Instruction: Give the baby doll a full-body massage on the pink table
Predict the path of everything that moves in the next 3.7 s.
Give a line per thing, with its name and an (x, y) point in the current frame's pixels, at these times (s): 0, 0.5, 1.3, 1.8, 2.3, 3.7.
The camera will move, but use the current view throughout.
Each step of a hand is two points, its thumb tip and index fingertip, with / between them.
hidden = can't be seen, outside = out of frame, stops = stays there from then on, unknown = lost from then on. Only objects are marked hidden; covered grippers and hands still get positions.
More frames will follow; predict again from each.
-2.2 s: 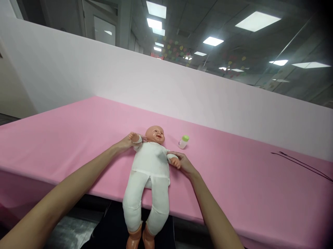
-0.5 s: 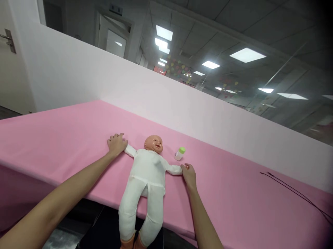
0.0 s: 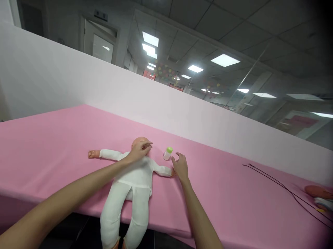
left hand: (151, 146)/(153, 145) (168, 140)/(172, 146) (137, 193)/(151, 175) unknown
right hand: (174, 157)/(175, 153) (170, 156)/(171, 146) (115, 222)/(135, 180) (120, 241)/(138, 197) (124, 227)/(136, 193) (133, 173)/(135, 159)

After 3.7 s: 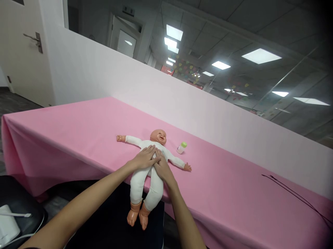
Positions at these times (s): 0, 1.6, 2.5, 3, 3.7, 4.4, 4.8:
left hand: (161, 157)/(157, 148) (129, 215)/(139, 214) (139, 165)/(141, 160) (127, 176)/(129, 171) (120, 201)/(123, 194) (146, 150)/(147, 148) (120, 202)/(123, 195)
right hand: (152, 158)/(154, 147) (184, 163)/(185, 167) (180, 146)/(179, 152) (185, 146)/(184, 149) (184, 151)/(185, 157) (162, 150)/(163, 154) (184, 152)/(185, 159)

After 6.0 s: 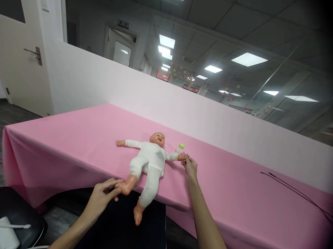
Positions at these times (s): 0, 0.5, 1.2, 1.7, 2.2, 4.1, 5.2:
left hand: (123, 187)/(125, 182) (139, 160)/(139, 157) (144, 152)/(144, 151) (115, 200)/(118, 193) (143, 155)/(143, 153) (131, 143)/(126, 139) (136, 133)/(135, 135)
right hand: (183, 152)/(183, 158) (176, 149)/(177, 155) (164, 151)/(166, 155) (185, 157)/(187, 164) (165, 152)/(166, 157) (175, 221)/(170, 207) (151, 233)/(154, 210)

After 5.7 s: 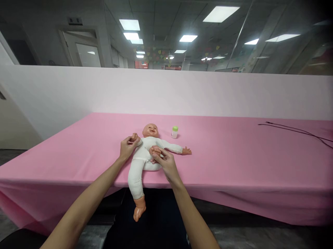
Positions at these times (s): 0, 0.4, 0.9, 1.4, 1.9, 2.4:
left hand: (138, 139)/(137, 140) (127, 132)/(128, 135) (140, 140)/(139, 141) (131, 134)/(131, 136) (137, 139)/(138, 141) (134, 137)/(134, 139)
right hand: (152, 153)/(151, 147) (160, 219)/(159, 200) (156, 155)/(155, 149) (161, 189)/(160, 176) (158, 162)/(157, 155) (159, 179)/(159, 168)

